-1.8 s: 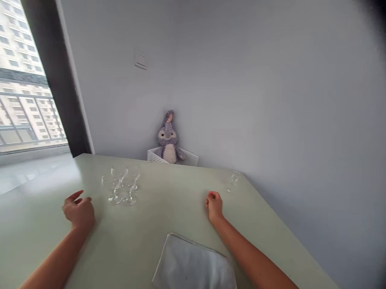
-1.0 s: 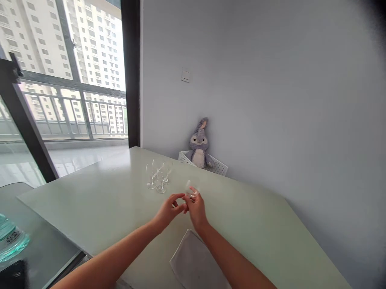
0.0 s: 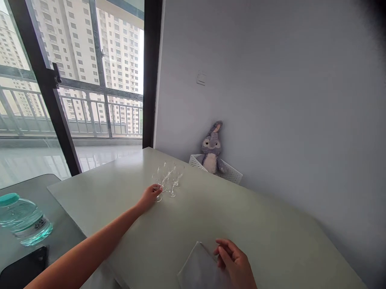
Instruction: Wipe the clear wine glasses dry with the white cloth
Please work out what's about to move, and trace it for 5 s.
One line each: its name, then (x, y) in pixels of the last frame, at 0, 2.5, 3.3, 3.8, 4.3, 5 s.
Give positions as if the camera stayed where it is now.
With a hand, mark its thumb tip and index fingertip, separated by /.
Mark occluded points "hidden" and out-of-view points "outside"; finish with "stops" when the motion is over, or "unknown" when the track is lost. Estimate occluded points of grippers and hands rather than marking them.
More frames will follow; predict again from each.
white cloth: (200, 270) (209, 268) (260, 205) (337, 270) (282, 264) (195, 255)
left hand: (164, 189)/(162, 188) (170, 203)/(173, 207) (172, 208)/(175, 212) (173, 212)/(175, 216) stops
right hand: (220, 245)/(214, 243) outside/(196, 285) (256, 201)/(254, 197) (329, 274)/(324, 259) unknown

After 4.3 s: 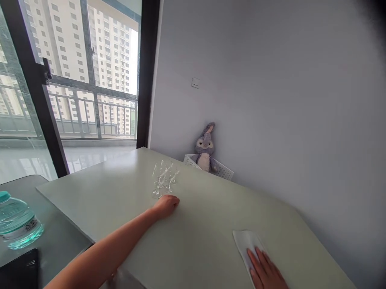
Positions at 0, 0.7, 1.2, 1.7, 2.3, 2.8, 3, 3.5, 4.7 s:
white cloth: (267, 245) (194, 242) (194, 245) (194, 244) (194, 241) (240, 235) (248, 235) (218, 231) (225, 233)
clear wine glass: (157, 185) (157, 185) (157, 185) (157, 185) (158, 185) (201, 191) (201, 194) (206, 197) (223, 211)
left hand: (171, 206)/(173, 209) (172, 207)/(174, 210) (168, 206)/(168, 203) (152, 188)/(155, 187) (156, 183)/(160, 185) (202, 185)/(203, 188) (203, 190)/(203, 191) (214, 199)/(214, 196) (227, 210)/(230, 206)

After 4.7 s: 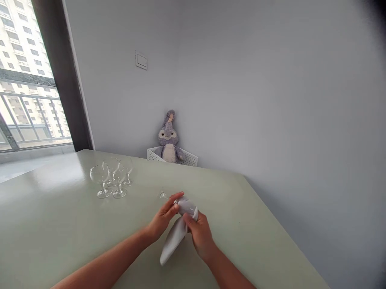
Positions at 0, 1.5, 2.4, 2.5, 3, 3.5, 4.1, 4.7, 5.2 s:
white cloth: (179, 229) (177, 226) (177, 225) (178, 223) (184, 226) (195, 219) (183, 211) (184, 212) (188, 210)
clear wine glass: (179, 205) (176, 209) (176, 208) (176, 210) (186, 207) (182, 212) (177, 216) (183, 203) (189, 203)
left hand: (179, 204)/(184, 198) (176, 202)/(184, 203) (180, 206)/(185, 203) (177, 202)/(184, 206) (174, 208)/(183, 201) (178, 218)/(177, 222) (181, 223)/(174, 224) (178, 209)/(179, 197) (179, 213)/(183, 199)
right hand: (185, 214)/(180, 218) (179, 223)/(176, 221) (179, 226)/(176, 220) (178, 229)/(173, 225) (192, 207)/(190, 208) (202, 221)/(197, 222) (182, 215)/(176, 209) (198, 197)/(189, 198) (205, 199)/(191, 195)

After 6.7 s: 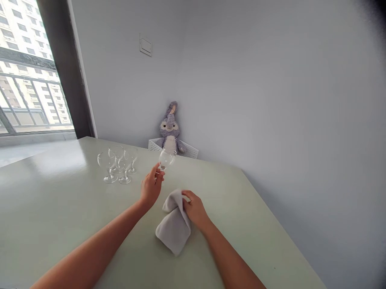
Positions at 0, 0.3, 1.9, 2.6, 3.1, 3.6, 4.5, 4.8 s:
white cloth: (174, 222) (177, 231) (178, 227) (198, 231) (214, 201) (187, 215) (191, 222) (184, 219)
clear wine glass: (165, 163) (191, 187) (232, 177) stops
clear wine glass: (124, 169) (124, 169) (124, 169) (128, 168) (175, 185) (184, 196) stops
left hand: (162, 174)/(163, 165) (178, 192)/(182, 181) (138, 178)/(133, 173) (120, 169)/(130, 169) (175, 181)/(175, 181) (187, 195)/(188, 190) (187, 198)/(191, 183) (186, 199)/(189, 185)
right hand: (184, 197)/(181, 196) (182, 192)/(179, 186) (177, 205)/(177, 202) (196, 202)/(195, 204) (226, 191)/(224, 195) (187, 209)/(186, 214) (200, 202)/(194, 207) (198, 203)/(191, 219)

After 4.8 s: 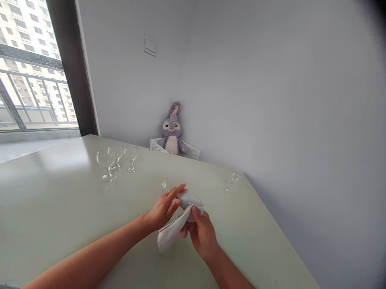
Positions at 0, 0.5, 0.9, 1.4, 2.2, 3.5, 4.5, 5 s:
white cloth: (178, 223) (184, 219) (183, 215) (188, 213) (205, 200) (169, 230) (173, 233) (171, 238)
clear wine glass: (182, 197) (182, 197) (180, 198) (184, 200) (182, 201) (175, 174) (221, 179) (220, 180)
left hand: (182, 202)/(186, 188) (182, 200)/(188, 190) (182, 195)/(187, 192) (183, 200)/(186, 188) (179, 199)/(176, 210) (172, 187)/(172, 189) (187, 215)/(191, 208) (183, 203)/(184, 196)
right hand: (194, 206)/(186, 223) (198, 203)/(189, 215) (187, 212)/(182, 227) (189, 208)/(187, 220) (209, 205)/(203, 203) (198, 199)/(196, 191) (216, 181)/(216, 181) (195, 200)/(197, 216)

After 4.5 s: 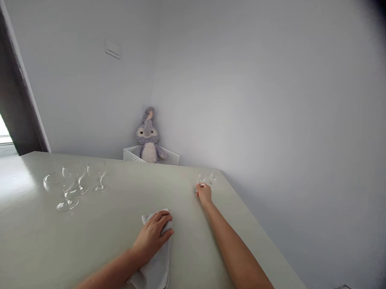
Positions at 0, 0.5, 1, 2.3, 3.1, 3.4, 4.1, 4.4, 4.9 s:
white cloth: (155, 257) (152, 264) (157, 241) (176, 229) (157, 239) (161, 234) (164, 240) (167, 230) (158, 235)
clear wine glass: (98, 176) (98, 176) (98, 176) (145, 193) (156, 210) (158, 213) (161, 212) (161, 212) (158, 218)
left hand: (170, 229)/(174, 221) (165, 218)/(165, 210) (110, 189)/(112, 188) (141, 191)/(142, 190) (158, 213)/(162, 204) (162, 222)/(164, 203) (161, 220)/(165, 203) (162, 223)/(166, 203) (157, 208)/(166, 214)
right hand: (197, 185)/(197, 185) (178, 210)/(182, 227) (171, 215)/(169, 217) (189, 205)/(189, 213) (162, 240)/(160, 221) (168, 226)/(164, 224) (171, 225)/(167, 219) (172, 221)/(169, 222) (161, 242)/(158, 230)

